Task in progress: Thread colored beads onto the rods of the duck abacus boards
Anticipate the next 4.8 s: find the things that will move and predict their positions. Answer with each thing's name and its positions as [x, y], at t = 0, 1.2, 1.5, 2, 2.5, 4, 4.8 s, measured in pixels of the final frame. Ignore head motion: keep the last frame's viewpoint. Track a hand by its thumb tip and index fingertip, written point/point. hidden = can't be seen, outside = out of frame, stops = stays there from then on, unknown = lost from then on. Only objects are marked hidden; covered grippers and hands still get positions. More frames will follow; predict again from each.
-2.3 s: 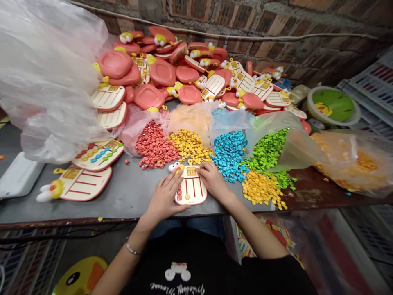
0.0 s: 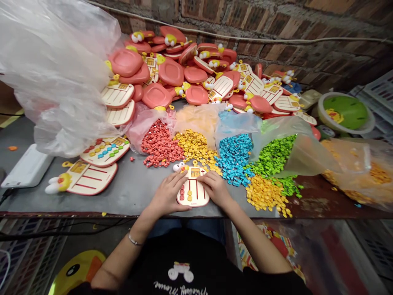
right hand: [199, 181]/[194, 181] [202, 171]/[199, 172] [202, 178]/[199, 181] [207, 172]/[203, 168] [223, 162]/[218, 162] [226, 177]/[220, 179] [202, 179]/[199, 180]

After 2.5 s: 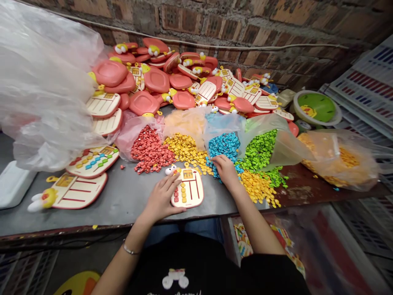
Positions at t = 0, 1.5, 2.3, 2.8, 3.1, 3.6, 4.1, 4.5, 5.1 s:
blue bead: hidden hidden [193, 180] [191, 193] stops
right hand: [213, 161]/[208, 162] [216, 175]/[212, 178] [194, 180]/[190, 180] [215, 176]/[211, 175] [200, 173]/[196, 173] [193, 180]/[189, 184] [215, 169]/[212, 169] [214, 170]/[210, 171] [195, 173]/[193, 177]

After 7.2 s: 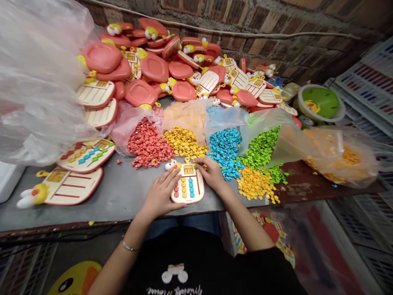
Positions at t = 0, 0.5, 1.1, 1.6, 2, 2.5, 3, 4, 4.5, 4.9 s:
green bead: [196, 166] [200, 195] stops
right hand: [198, 165]/[193, 163] [201, 168]/[198, 168] [207, 176]/[202, 176] [200, 173]/[199, 174] [217, 164]/[214, 164] [194, 167]/[193, 168] [194, 158]/[195, 160] [211, 176]/[208, 178] [203, 169]/[200, 171] [194, 167]/[196, 172]

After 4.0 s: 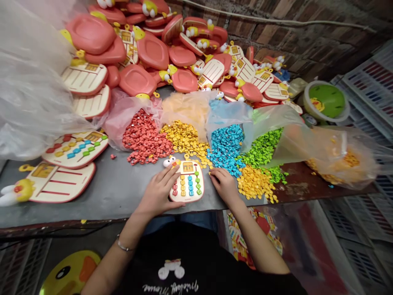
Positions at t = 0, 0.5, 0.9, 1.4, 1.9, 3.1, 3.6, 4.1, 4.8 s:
cream duck abacus board: [187, 181] [187, 181] [187, 181] [187, 181] [187, 178] [193, 189] hidden hidden hidden
cream duck abacus board: [211, 71] [211, 71] [211, 71] [211, 71] [211, 71] [211, 71] [211, 71] [211, 71] [219, 65]
left hand: [184, 203]/[181, 174] [184, 202]/[182, 173] [184, 203]/[181, 173] [183, 203]/[182, 173] [181, 196]/[181, 174] [180, 195]/[179, 175] [177, 191]/[178, 172] [177, 191]/[179, 171] [175, 188]/[180, 171]
right hand: [212, 175]/[207, 176] [203, 167]/[200, 169] [194, 165]/[195, 169] [196, 166]/[194, 162] [194, 156]/[190, 154] [219, 179]/[211, 174] unknown

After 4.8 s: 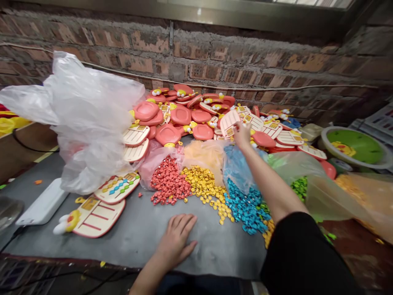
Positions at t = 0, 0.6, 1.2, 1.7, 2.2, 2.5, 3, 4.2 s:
cream duck abacus board: [230, 123] [205, 247] [199, 238] [199, 231] [199, 227] [201, 228] [202, 231] [203, 233]
left hand: [191, 238]/[197, 218] [191, 245]/[191, 222] [196, 270]/[198, 226] [194, 256]/[195, 221] [194, 252]/[189, 222] [196, 253]/[191, 217] [196, 258]/[193, 214] [199, 261]/[194, 216]
right hand: [233, 128]/[233, 125] [193, 213]/[185, 211] [185, 194]/[186, 193] [191, 193]/[190, 192] [199, 194]/[195, 195] [209, 211]/[207, 211] [213, 223]/[211, 227] [213, 208]/[209, 207]

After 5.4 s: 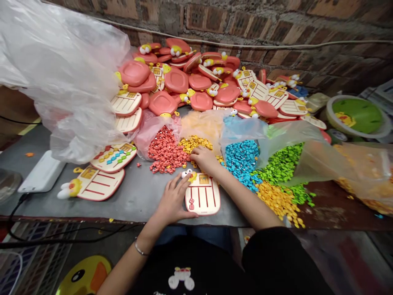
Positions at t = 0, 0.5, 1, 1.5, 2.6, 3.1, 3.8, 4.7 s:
left hand: [197, 215]/[194, 182] [198, 214]/[194, 180] [196, 215]/[194, 179] [197, 217]/[193, 177] [198, 216]/[195, 181] [198, 216]/[193, 192] [199, 218]/[196, 188] [198, 216]/[194, 192]
right hand: [191, 160]/[189, 161] [211, 169]/[208, 170] [207, 187]/[204, 188] [195, 190]/[190, 184] [204, 187]/[200, 187] [214, 180]/[211, 181] [214, 187]/[210, 187] [189, 165]/[187, 166]

